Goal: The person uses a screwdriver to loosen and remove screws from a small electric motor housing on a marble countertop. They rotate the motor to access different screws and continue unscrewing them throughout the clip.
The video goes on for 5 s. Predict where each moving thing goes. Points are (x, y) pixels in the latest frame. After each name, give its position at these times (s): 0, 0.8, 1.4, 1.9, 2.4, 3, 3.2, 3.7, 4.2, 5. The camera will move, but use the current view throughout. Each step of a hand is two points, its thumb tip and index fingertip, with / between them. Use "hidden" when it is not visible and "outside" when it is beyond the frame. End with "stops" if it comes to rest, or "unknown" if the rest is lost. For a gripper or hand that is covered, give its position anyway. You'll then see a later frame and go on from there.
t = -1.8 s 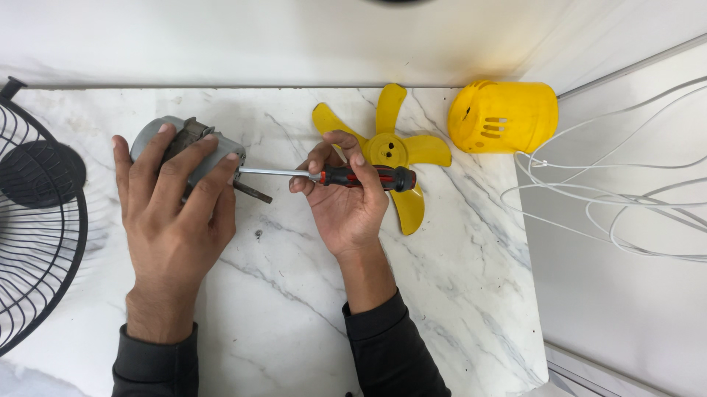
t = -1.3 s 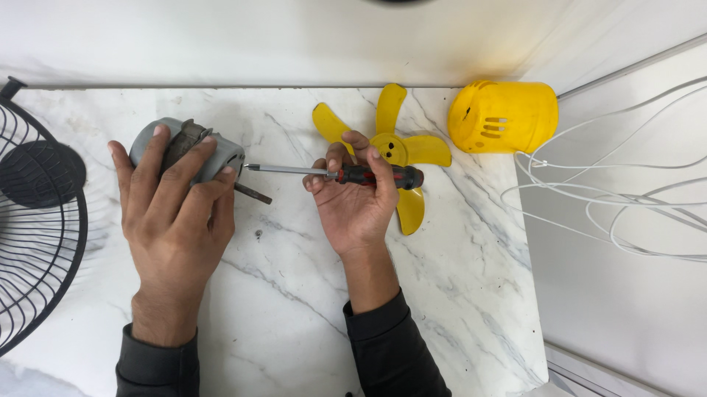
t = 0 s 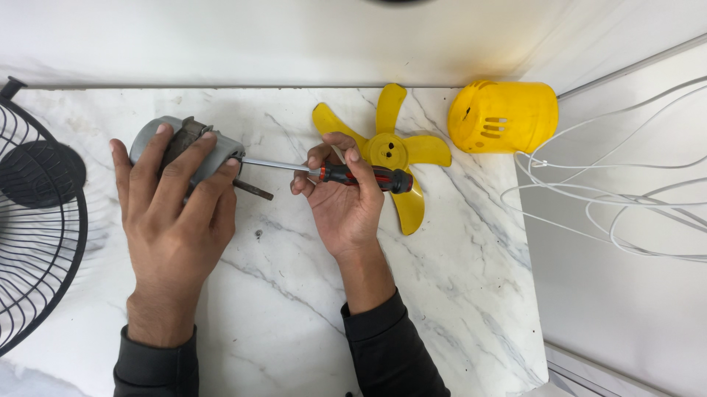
left hand: (232, 170)/(233, 178) (231, 175)/(230, 185) (222, 179)/(231, 178) (224, 176)/(232, 180) (221, 180)/(228, 183) (222, 182)/(227, 181) (222, 187)/(234, 178) (223, 180)/(228, 179) (217, 189)/(227, 185) (222, 180)/(229, 176)

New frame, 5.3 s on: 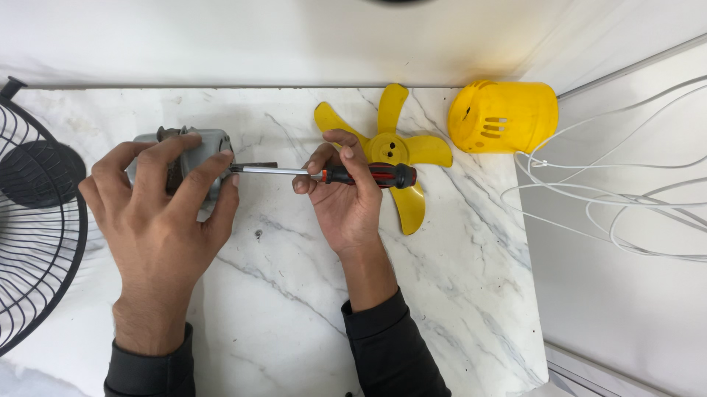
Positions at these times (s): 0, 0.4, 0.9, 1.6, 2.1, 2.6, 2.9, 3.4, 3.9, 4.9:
grey electric fan motor: (186, 164) (186, 165) (187, 164) (187, 164) (188, 158) (187, 154) (187, 153) stops
red and black screwdriver: (334, 174) (337, 173) (334, 174) (335, 172) (334, 172) (333, 172) (333, 171) (333, 167) (332, 157) (331, 145)
left hand: (224, 173)/(217, 171) (223, 176)/(217, 174) (227, 173)/(220, 173) (231, 172)/(220, 173) (233, 171)/(228, 168) (233, 170)/(230, 165) (232, 173)/(229, 164) (223, 173)/(231, 158) (223, 172)/(227, 161) (222, 169)/(225, 162)
right hand: (350, 151)/(328, 137) (353, 148)/(332, 135) (351, 149)/(330, 135) (338, 153)/(337, 126) (322, 161)/(343, 130) (377, 147)/(339, 150) (340, 156)/(349, 127) (351, 166)/(353, 141) (354, 164)/(352, 140) (362, 155)/(355, 130)

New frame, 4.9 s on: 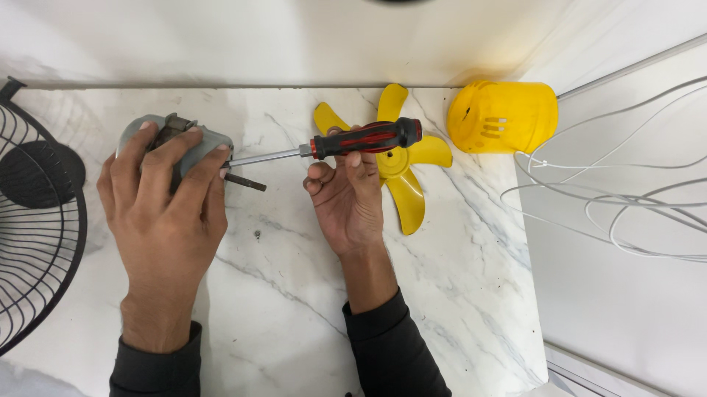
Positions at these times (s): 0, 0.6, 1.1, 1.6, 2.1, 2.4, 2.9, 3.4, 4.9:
left hand: (218, 170)/(221, 163) (221, 168)/(222, 159) (218, 173)/(221, 162) (217, 171)/(220, 166) (213, 172)/(218, 168) (216, 171)/(219, 167) (217, 171)/(218, 167) (219, 170)/(214, 181) (212, 169)/(210, 188)
right hand: (358, 155)/(351, 130) (372, 151)/(338, 121) (369, 157)/(356, 136) (356, 161)/(354, 137) (355, 159)/(356, 126) (364, 156)/(353, 129) (364, 159)/(354, 136) (359, 159)/(356, 129) (357, 143)/(351, 113)

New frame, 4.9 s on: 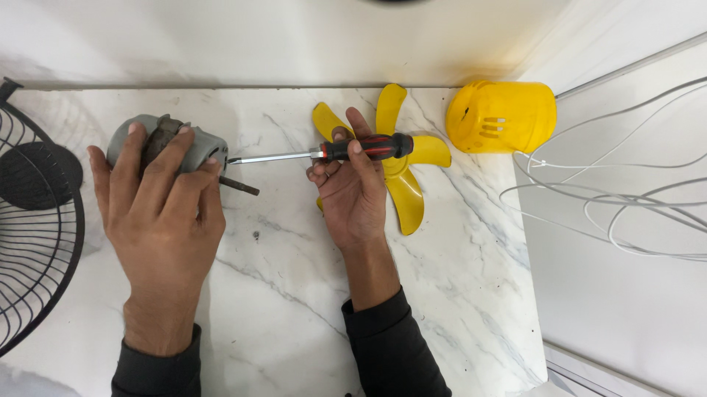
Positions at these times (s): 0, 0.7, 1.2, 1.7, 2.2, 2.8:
left hand: (211, 169)/(208, 188) (214, 170)/(212, 185) (220, 177)/(217, 172) (222, 169)/(210, 180) (213, 177)/(219, 170) (214, 172)/(216, 169)
right hand: (356, 143)/(350, 112) (363, 144)/(347, 116) (370, 142)/(346, 115) (373, 142)/(352, 119) (372, 144)/(353, 121) (359, 144)/(345, 121)

